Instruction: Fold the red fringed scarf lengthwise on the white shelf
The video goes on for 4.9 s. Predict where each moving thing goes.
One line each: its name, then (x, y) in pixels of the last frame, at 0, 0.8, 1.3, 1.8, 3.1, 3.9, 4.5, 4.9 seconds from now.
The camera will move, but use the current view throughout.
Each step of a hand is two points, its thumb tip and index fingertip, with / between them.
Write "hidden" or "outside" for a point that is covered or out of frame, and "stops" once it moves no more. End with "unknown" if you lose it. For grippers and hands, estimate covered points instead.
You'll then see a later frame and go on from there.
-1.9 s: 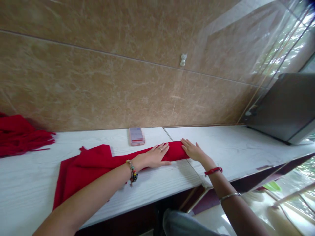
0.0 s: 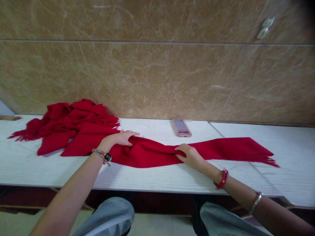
red fringed scarf: (165, 155) (162, 155) (161, 151) (160, 152) (158, 151) (155, 151) stops
left hand: (132, 145)/(140, 138) (116, 155)/(125, 144) (106, 150)/(124, 145) (121, 157)/(127, 147) (166, 157)/(163, 145) (165, 154)/(172, 148) (180, 158)/(175, 146) (179, 157)/(175, 146)
right hand: (178, 155)/(173, 152) (184, 159)/(173, 155) (184, 156)/(174, 151) (183, 159)/(173, 154) (174, 157)/(170, 145) (179, 156)/(177, 144) (192, 153)/(187, 144) (224, 145)/(216, 137)

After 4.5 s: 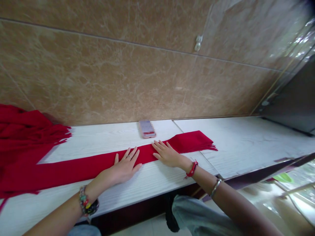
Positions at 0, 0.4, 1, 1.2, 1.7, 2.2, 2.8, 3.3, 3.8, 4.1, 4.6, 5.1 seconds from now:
red fringed scarf: (116, 161) (114, 161) (122, 159) (124, 158) (129, 159) (124, 160) (123, 161) (124, 155) (156, 129) (174, 140) (159, 143) (154, 145)
left hand: (142, 164)/(139, 151) (141, 163)/(139, 151) (162, 156)/(162, 144) (166, 159)/(167, 149) (133, 156)/(137, 146) (114, 165)/(121, 155) (127, 154)/(129, 154) (131, 146)/(130, 149) (177, 107)/(178, 108) (200, 117)/(199, 118) (173, 146)/(179, 136) (173, 145)/(176, 133)
right hand: (154, 156)/(151, 146) (182, 141)/(176, 135) (185, 137)/(181, 129) (180, 149)/(174, 142) (156, 165)/(150, 154) (140, 164)/(135, 164) (135, 167)/(136, 168) (138, 158)/(134, 158) (195, 116)/(187, 114) (218, 126)/(206, 121) (212, 131)/(205, 130) (206, 133)/(201, 130)

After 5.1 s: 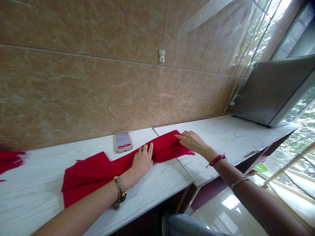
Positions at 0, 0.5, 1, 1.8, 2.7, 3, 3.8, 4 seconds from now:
left hand: (148, 157)/(152, 144) (147, 150)/(153, 143) (147, 162)/(153, 158) (168, 150)/(169, 143) (64, 188)/(80, 166) (68, 180)/(83, 172) (66, 188)/(81, 170) (76, 174)/(82, 167)
right hand: (179, 140)/(175, 138) (179, 137)/(176, 137) (185, 146)/(179, 145) (177, 146)/(172, 144) (111, 183)/(106, 169) (114, 179)/(106, 172) (123, 174)/(113, 169) (124, 173)/(112, 168)

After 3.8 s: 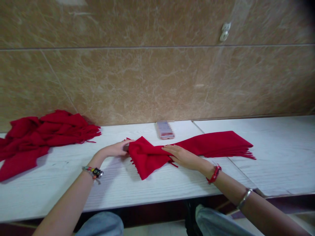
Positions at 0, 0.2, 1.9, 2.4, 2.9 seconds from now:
red fringed scarf: (180, 147) (181, 146) (171, 152) (170, 151) (167, 153)
left hand: (131, 154)/(137, 145) (137, 147)/(139, 142) (100, 148)/(100, 135) unknown
right hand: (171, 155)/(162, 149) (171, 154)/(161, 149) (167, 155)/(159, 150) (159, 155)/(156, 154) (157, 152)/(155, 153)

